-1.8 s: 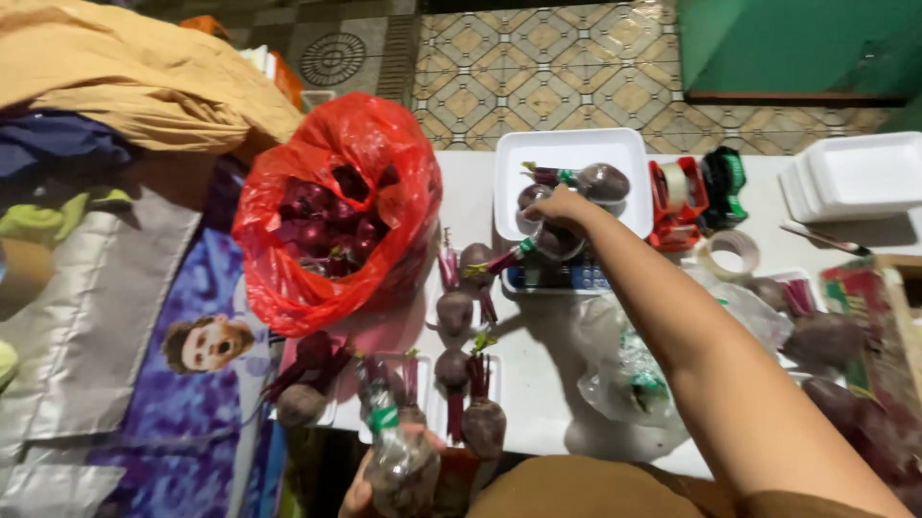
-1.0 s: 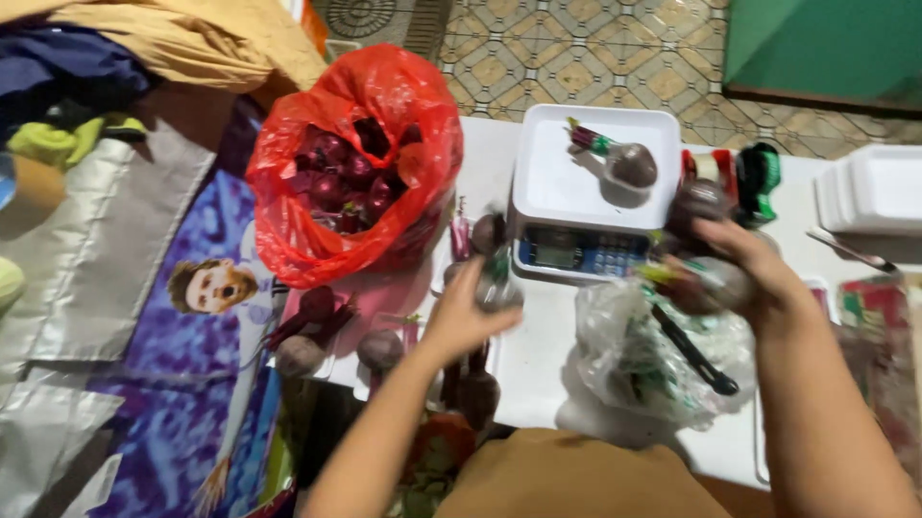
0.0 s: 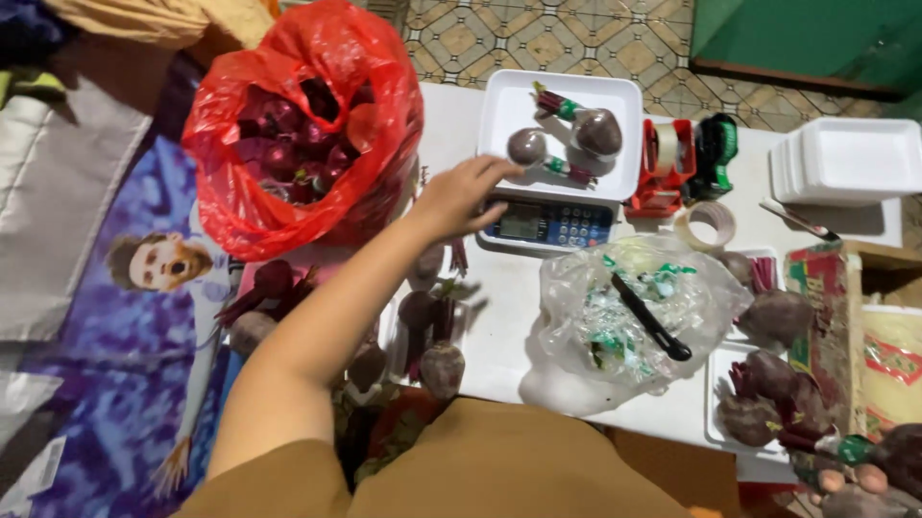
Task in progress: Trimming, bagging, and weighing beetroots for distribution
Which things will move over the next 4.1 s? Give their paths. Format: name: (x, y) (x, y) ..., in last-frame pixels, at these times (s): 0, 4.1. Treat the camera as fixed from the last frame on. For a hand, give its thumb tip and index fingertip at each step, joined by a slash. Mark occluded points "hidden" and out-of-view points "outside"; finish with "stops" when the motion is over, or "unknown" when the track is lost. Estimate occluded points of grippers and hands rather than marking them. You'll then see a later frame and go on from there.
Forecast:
left hand: (500, 208)/(517, 171) (306, 198)/(274, 182)

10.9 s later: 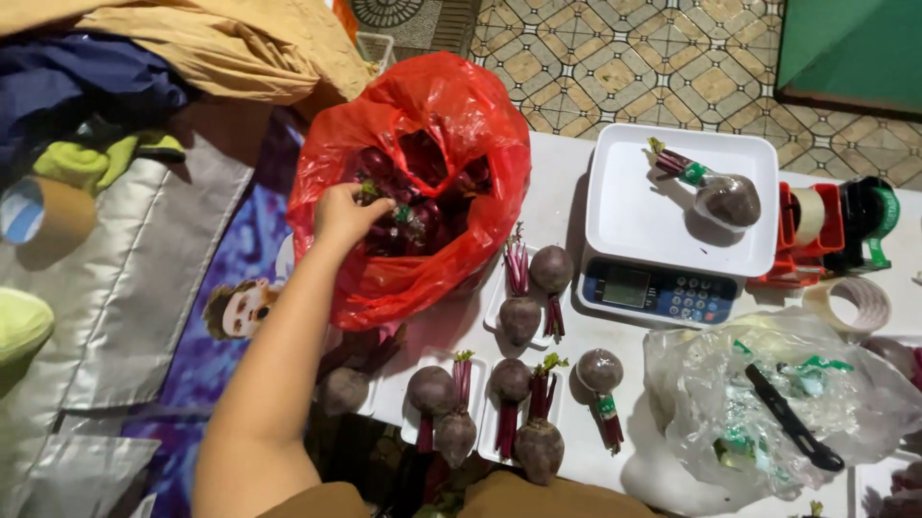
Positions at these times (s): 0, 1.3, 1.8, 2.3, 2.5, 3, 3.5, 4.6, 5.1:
wrapped beetroot with long green-tipped stalks: hidden hidden hidden outside outside outside (785, 497) (391, 213) (395, 203)
large dark wrapped beetroot: hidden hidden hidden outside outside (875, 452) (841, 426) (844, 500) (724, 470)
small dark wrapped beetroot with green tape: (380, 213) (609, 321) (639, 197) (646, 208) stops
left hand: (391, 207)/(374, 195) (616, 361)/(624, 308) (634, 224)/(659, 169) (565, 318)/(556, 280) (505, 376)/(493, 350) (539, 425)/(536, 403) outside/(693, 453) (424, 210)/(399, 215) (411, 202)/(386, 201)

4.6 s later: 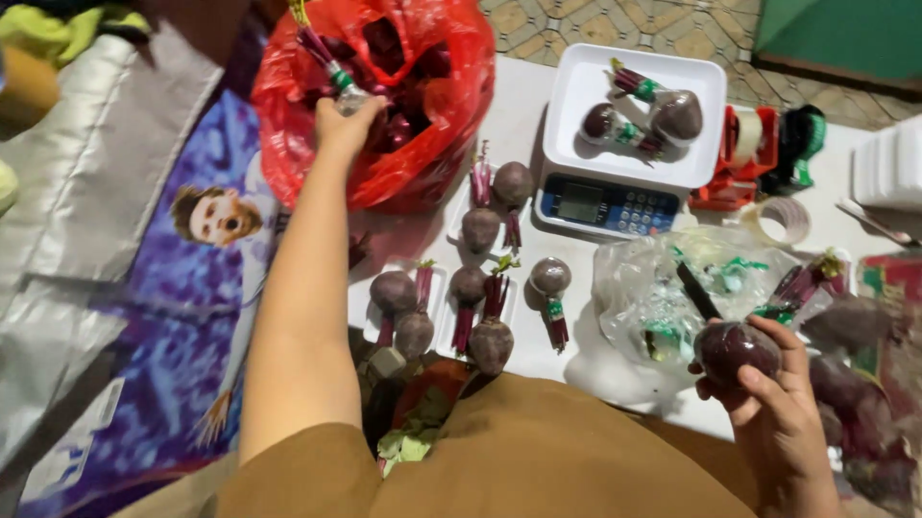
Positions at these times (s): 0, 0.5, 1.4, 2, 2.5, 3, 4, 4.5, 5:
wrapped beetroot with long green-tipped stalks: (353, 105) (361, 110) (369, 115) stops
large dark wrapped beetroot: (736, 353) (641, 334) (585, 300) stops
small dark wrapped beetroot with green tape: (602, 124) (602, 124) (602, 124) (602, 124) (602, 124) (602, 124) (603, 136) (673, 228) (732, 338)
black utility knife: (700, 295) (700, 295) (700, 295) (700, 295) (717, 312) (731, 319) (882, 405) (847, 341) (862, 365)
left hand: (384, 101)/(361, 109) (376, 107)/(352, 108) (351, 329)/(335, 316) (352, 368)/(332, 355) (625, 296)/(627, 271) (577, 319)/(571, 297) (609, 165)/(601, 125) (688, 203)/(681, 209) (745, 319)/(739, 318)
right hand: (745, 374)/(759, 324) (617, 355)/(628, 304) (564, 310)/(579, 289) (743, 219)/(750, 212) (712, 335)/(717, 312) (716, 332)/(724, 318) (838, 414)/(844, 400) (812, 364)/(810, 327) (815, 368)/(812, 331)

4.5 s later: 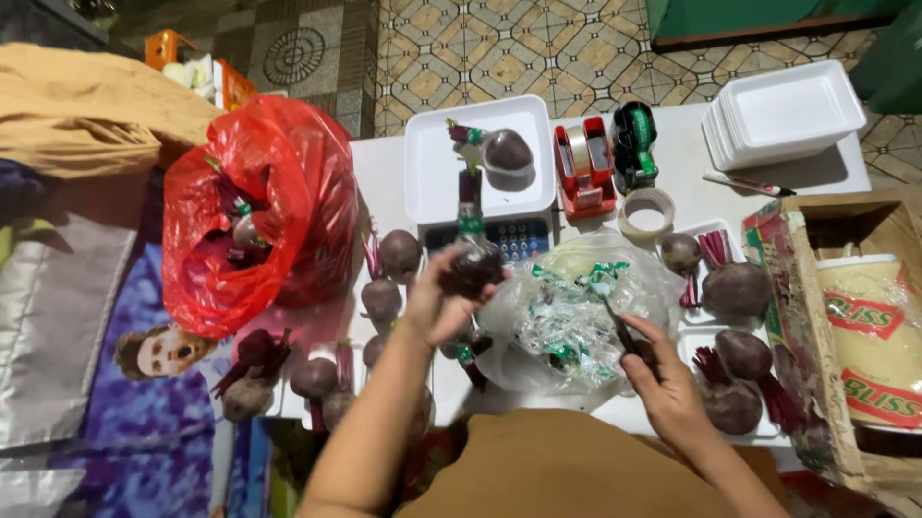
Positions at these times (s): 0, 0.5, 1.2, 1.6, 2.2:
small dark wrapped beetroot with green tape: (471, 268) (535, 357) (544, 364) stops
black utility knife: (625, 335) (608, 359) (612, 372) stops
left hand: (457, 248)/(480, 247) (529, 338)/(542, 335) (558, 381)/(546, 334) stops
right hand: (628, 359)/(626, 322) (605, 368)/(597, 333) (604, 376)/(588, 346) (598, 373)/(580, 347) (595, 375)/(584, 347)

